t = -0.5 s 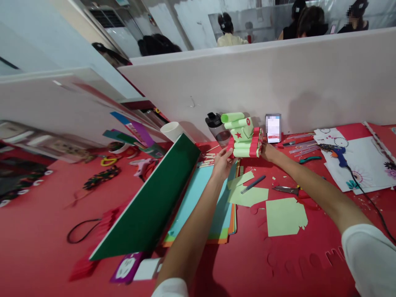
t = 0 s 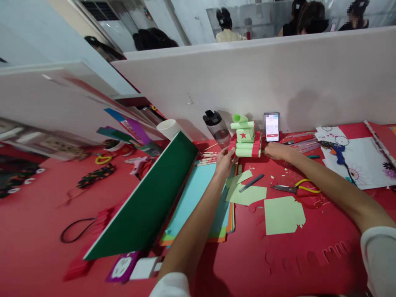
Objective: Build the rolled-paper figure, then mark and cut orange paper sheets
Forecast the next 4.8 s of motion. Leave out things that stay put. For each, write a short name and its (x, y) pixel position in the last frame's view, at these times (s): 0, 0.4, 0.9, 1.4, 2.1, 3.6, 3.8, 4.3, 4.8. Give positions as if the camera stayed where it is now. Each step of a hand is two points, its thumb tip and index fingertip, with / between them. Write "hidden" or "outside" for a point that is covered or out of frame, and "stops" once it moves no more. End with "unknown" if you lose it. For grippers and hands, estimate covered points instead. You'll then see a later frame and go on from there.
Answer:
left hand: (236, 146)/(233, 147) (242, 151)/(236, 145) (241, 155)/(238, 143) (242, 158)/(239, 152) (240, 156)/(238, 148) (238, 163)/(238, 156) (240, 166)/(239, 161) (239, 168)/(237, 161) unknown
right hand: (270, 154)/(269, 157) (269, 153)/(268, 151) (262, 153)/(258, 146) (261, 154)/(260, 148) (263, 153)/(262, 148) (261, 153)/(260, 147) (255, 163)/(253, 158) (244, 197)/(241, 187) (251, 187)/(250, 184)

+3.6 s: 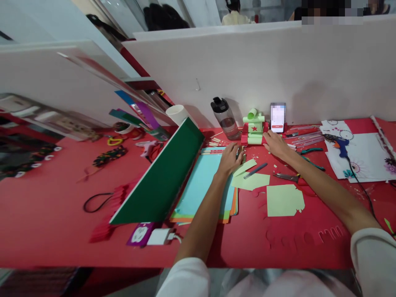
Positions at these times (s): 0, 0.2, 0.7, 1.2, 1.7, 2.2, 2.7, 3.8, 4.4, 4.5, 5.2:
light blue paper sheet: (202, 184) (202, 184) (202, 184) (202, 184) (202, 184) (202, 184) (202, 184) (212, 181) stops
right hand: (265, 143)/(264, 137) (259, 152)/(257, 148) (246, 184)/(244, 174) (254, 175)/(253, 172) (245, 190)/(238, 178) (255, 184)/(248, 178) (254, 181)/(255, 177) (246, 197)/(240, 195) (245, 201)/(236, 199) stops

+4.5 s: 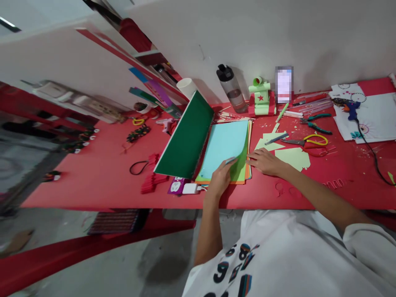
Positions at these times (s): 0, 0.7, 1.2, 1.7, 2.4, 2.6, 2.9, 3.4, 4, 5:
left hand: (230, 169)/(237, 158) (230, 171)/(231, 175) (228, 178)/(236, 165) (223, 174)/(230, 160) (234, 182)/(236, 166) (232, 179)/(235, 168) (230, 179)/(234, 173) (233, 181)/(235, 173) (234, 182)/(234, 169) (239, 183)/(239, 169)
right hand: (254, 163)/(247, 162) (254, 163)/(247, 162) (254, 163)/(249, 164) (254, 163)/(249, 164) (254, 163)/(249, 164) (254, 164)/(249, 164) (255, 163)/(249, 164) (253, 164)/(248, 166) (252, 179)/(250, 181) (253, 177)/(248, 178)

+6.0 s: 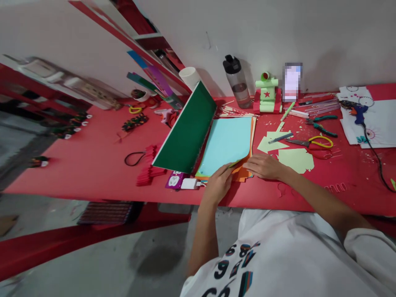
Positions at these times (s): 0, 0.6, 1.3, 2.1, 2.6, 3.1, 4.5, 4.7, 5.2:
orange paper sheet: (243, 170) (249, 155) (319, 129) (282, 132) (285, 131) (285, 132) (294, 108) stops
left hand: (230, 173)/(238, 166) (224, 169)/(231, 162) (251, 176)/(255, 164) (268, 132)/(268, 122) (270, 133)/(270, 124) (269, 132)/(269, 125) (275, 137)/(274, 137) (276, 137)/(275, 137) (277, 137)/(276, 134)
right hand: (249, 169)/(244, 168) (260, 160)/(256, 162) (357, 147)/(352, 145) (352, 122)/(359, 116) (354, 121)/(360, 117) (311, 142)/(299, 135) (310, 140)/(307, 132) (312, 139)/(307, 131) (311, 136)/(307, 133)

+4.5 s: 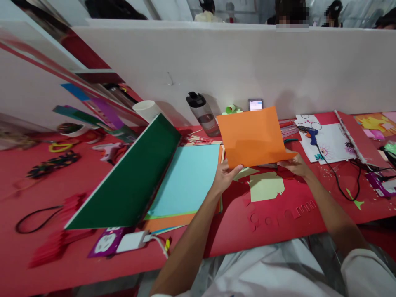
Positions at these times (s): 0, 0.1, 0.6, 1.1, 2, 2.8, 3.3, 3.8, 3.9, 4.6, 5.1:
orange paper sheet: (254, 139) (253, 140) (255, 141) (256, 144) (254, 172) (237, 169) (236, 177) stops
left hand: (243, 164)/(243, 164) (244, 165)/(243, 164) (245, 164)/(245, 160) (244, 163)/(245, 165) (238, 162)/(237, 157) (223, 151)/(221, 148) (226, 148)/(220, 144) (223, 146)/(219, 142) (222, 146)/(218, 141) (220, 146)/(216, 142) (221, 147)/(218, 148)
right hand: (277, 163)/(273, 156) (278, 162)/(274, 155) (277, 159)/(273, 157) (277, 158)/(272, 156) (275, 163)/(270, 163) (264, 149)/(262, 149) (307, 142)/(311, 140) (311, 144)/(315, 142) stops

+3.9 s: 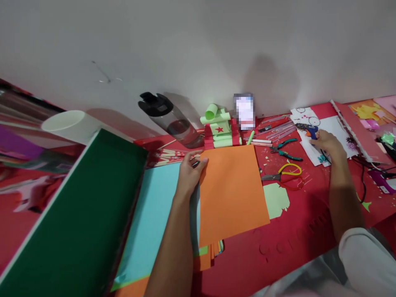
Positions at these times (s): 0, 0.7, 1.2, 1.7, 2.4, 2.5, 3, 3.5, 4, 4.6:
orange paper sheet: (231, 191) (230, 195) (231, 193) (232, 191) (237, 192) (240, 191) (240, 189) (239, 190) stops
thin light green paper roll: (251, 138) (251, 138) (251, 138) (251, 138) (251, 138) (251, 138) (251, 138) (251, 139) (264, 120) hidden
left hand: (210, 160)/(203, 153) (207, 160)/(200, 154) (209, 160)/(204, 161) (208, 159)/(204, 160) (210, 158)/(206, 159) (210, 158)/(207, 158) (210, 159)/(207, 157) (210, 159)/(208, 160) (209, 159)/(206, 159) (209, 159)/(204, 158)
right hand: (310, 142)/(315, 139) (311, 140)/(314, 139) (312, 141)/(316, 139) (262, 157)/(259, 153) (259, 156)/(253, 153) (259, 155)/(254, 153) (259, 154)/(255, 152) (253, 141)/(249, 140) (269, 126)/(267, 126) (250, 140)/(252, 146)

